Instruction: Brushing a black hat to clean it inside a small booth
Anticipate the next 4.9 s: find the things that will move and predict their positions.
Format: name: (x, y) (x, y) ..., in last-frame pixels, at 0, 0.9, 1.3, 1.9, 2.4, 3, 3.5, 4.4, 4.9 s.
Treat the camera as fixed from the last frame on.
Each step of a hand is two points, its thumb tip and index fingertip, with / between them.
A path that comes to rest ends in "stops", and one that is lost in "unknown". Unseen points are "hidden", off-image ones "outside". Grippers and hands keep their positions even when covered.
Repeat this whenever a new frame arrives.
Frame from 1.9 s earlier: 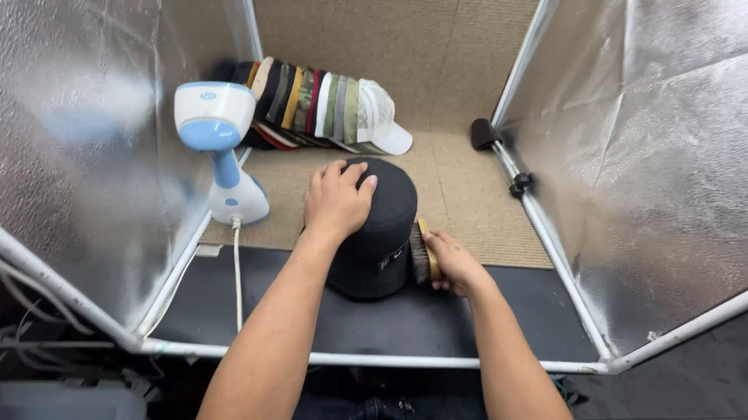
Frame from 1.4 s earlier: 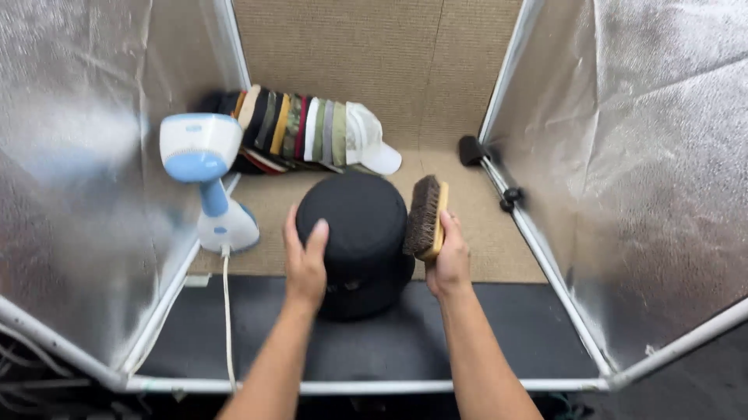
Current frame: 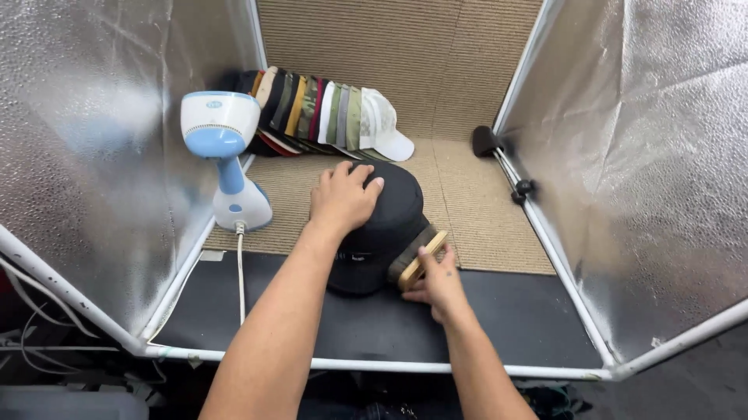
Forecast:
wooden bristle brush: (418, 258) (421, 231) (434, 202) (438, 198) (412, 245) (434, 239) (429, 226) (442, 243) (441, 172)
left hand: (376, 179)/(369, 168) (377, 177)/(367, 168) (376, 178)/(368, 168) (352, 203)/(318, 185) (389, 173)/(374, 163) (386, 178)/(373, 168) (386, 176)/(373, 166) (383, 175)/(372, 167) (368, 184)/(345, 162)
right hand: (420, 246)/(446, 243) (426, 221)/(447, 207) (437, 193)/(434, 194) (452, 189)/(444, 181) (414, 234)/(441, 219) (436, 235)/(463, 227) (423, 211)/(424, 215) (445, 226)/(453, 220) (456, 161)/(433, 165)

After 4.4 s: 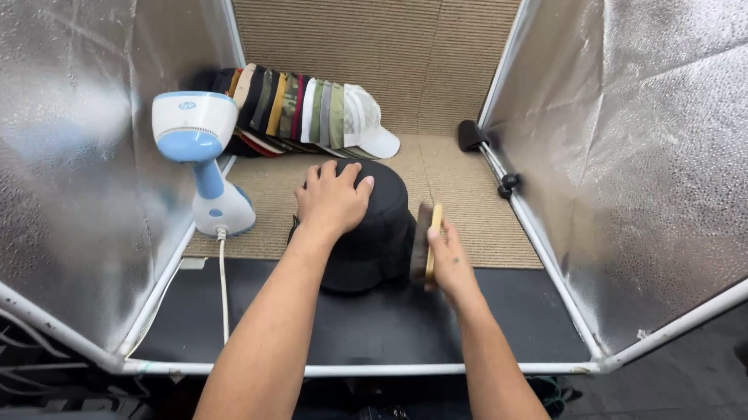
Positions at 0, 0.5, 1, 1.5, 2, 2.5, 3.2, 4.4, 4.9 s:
wooden bristle brush: (428, 244) (426, 171) (419, 225) (413, 243) (421, 232) (407, 236) (406, 186) (426, 227) (394, 225)
left hand: (366, 176)/(355, 168) (350, 186)/(326, 164) (328, 188)/(311, 175) (349, 175)/(344, 167) (349, 177)/(343, 172) (346, 175)/(340, 169) (336, 224)/(293, 207) (352, 177)/(342, 168) (351, 177)/(342, 168)
right hand: (430, 226)/(439, 220) (440, 160)/(418, 164) (432, 221)/(426, 209) (413, 241)/(443, 228) (419, 232)/(450, 218) (405, 221)/(399, 229) (419, 175)/(410, 169) (421, 207)/(425, 200) (400, 235)/(411, 200)

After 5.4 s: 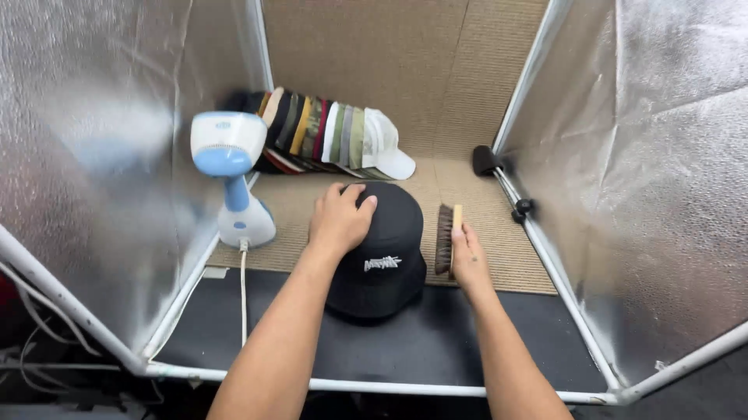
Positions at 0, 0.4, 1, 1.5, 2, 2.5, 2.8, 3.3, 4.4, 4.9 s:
wooden bristle brush: (449, 240) (434, 240) (384, 232) (352, 337) (395, 266) (437, 246) (430, 270) (436, 200) (513, 260) (513, 260)
left hand: (370, 196)/(360, 187) (345, 202)/(330, 184) (364, 192)/(367, 183) (362, 189)/(365, 180) (367, 191)/(368, 184) (362, 190)/(364, 180) (361, 192)/(363, 184) (359, 187)/(358, 179) (334, 232)/(311, 237) (340, 214)/(340, 200)
right hand: (450, 224)/(454, 217) (449, 231)/(441, 225) (400, 257)/(399, 231) (368, 362)/(365, 342) (401, 293)/(415, 257) (425, 251)/(458, 238) (426, 261)/(447, 256) (448, 186)/(434, 201) (480, 226)/(485, 229) (429, 211)/(432, 205)

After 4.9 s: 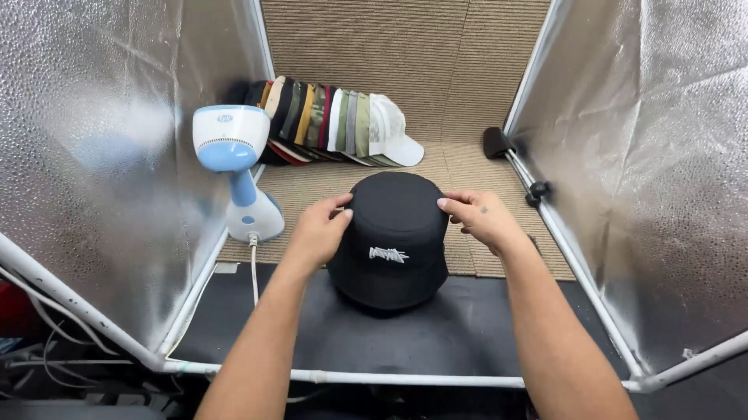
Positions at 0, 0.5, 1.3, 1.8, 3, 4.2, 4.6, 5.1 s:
black bucket hat: (392, 239) (391, 240) (390, 244) (390, 237) (396, 234) (401, 238) (401, 242) (407, 233)
left hand: (350, 210)/(349, 196) (358, 211)/(352, 191) (354, 204)/(349, 193) (351, 198)/(347, 205) (357, 186)/(351, 194) (379, 199)/(373, 199) (378, 196)/(383, 191) (368, 195)/(373, 189)
right hand: (441, 205)/(444, 199) (435, 206)/(440, 206) (446, 203)/(450, 207) (438, 191)/(440, 192) (438, 181)/(444, 191) (431, 181)/(433, 176) (425, 196)/(424, 187) (349, 329)/(356, 252)

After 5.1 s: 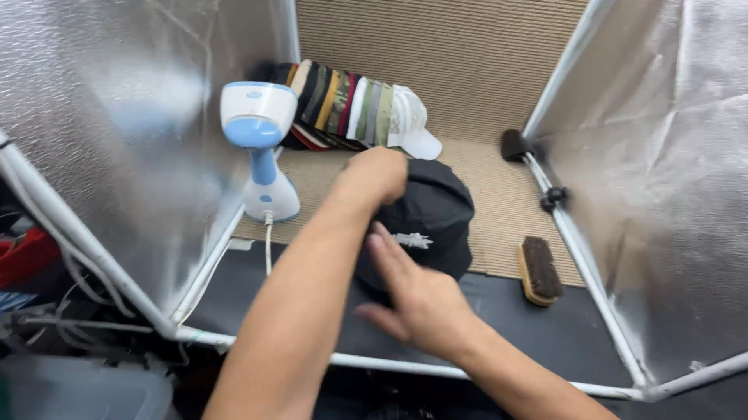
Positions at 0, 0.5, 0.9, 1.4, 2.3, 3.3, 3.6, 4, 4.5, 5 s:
black bucket hat: (423, 225) (418, 226) (419, 221) (445, 149) (475, 116) (454, 223) (448, 180) (458, 207) (474, 228) (498, 217)
left hand: (388, 183)/(393, 178) (391, 177)/(392, 175) (394, 172)/(381, 148) (425, 169)/(381, 97) (426, 64)/(431, 90) (380, 147)/(415, 149) (367, 138)/(407, 128) (364, 170)/(385, 168) (392, 192)/(408, 186) (431, 241)/(444, 221)
right hand: (361, 312)/(376, 236) (449, 192)/(447, 180) (456, 177)/(464, 160) (513, 121)/(506, 135) (450, 191)/(541, 132) (544, 156)/(509, 150) (552, 204)/(496, 192) (534, 207)/(515, 172) (534, 206)/(509, 171) (527, 255)/(506, 233)

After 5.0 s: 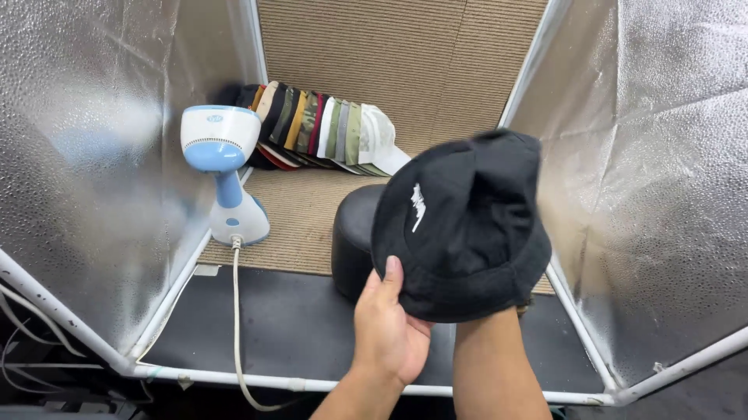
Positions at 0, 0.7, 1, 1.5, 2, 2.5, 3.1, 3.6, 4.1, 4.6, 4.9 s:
black bucket hat: (462, 228) (448, 229) (457, 208) (393, 263) (384, 212) (379, 240) (386, 249) (385, 239) (382, 232) (382, 236) (382, 251)
left hand: (393, 257)/(407, 236) (373, 247)/(382, 230) (401, 270)/(401, 245) (311, 243)/(318, 226) (319, 207)/(323, 194) (335, 193)/(333, 198) (342, 218)/(335, 227) (318, 232)/(320, 238) (320, 229)/(323, 234) (328, 212)/(322, 222) (343, 218)/(336, 225)
right hand: (494, 263)/(472, 242) (507, 296)/(482, 280) (485, 244)/(460, 232) (476, 241)/(452, 234) (445, 170)/(449, 158) (420, 181)/(423, 170) (416, 206)/(414, 207) (433, 223)/(424, 231) (425, 222)/(423, 225) (423, 214)/(426, 223) (419, 201)/(424, 202)

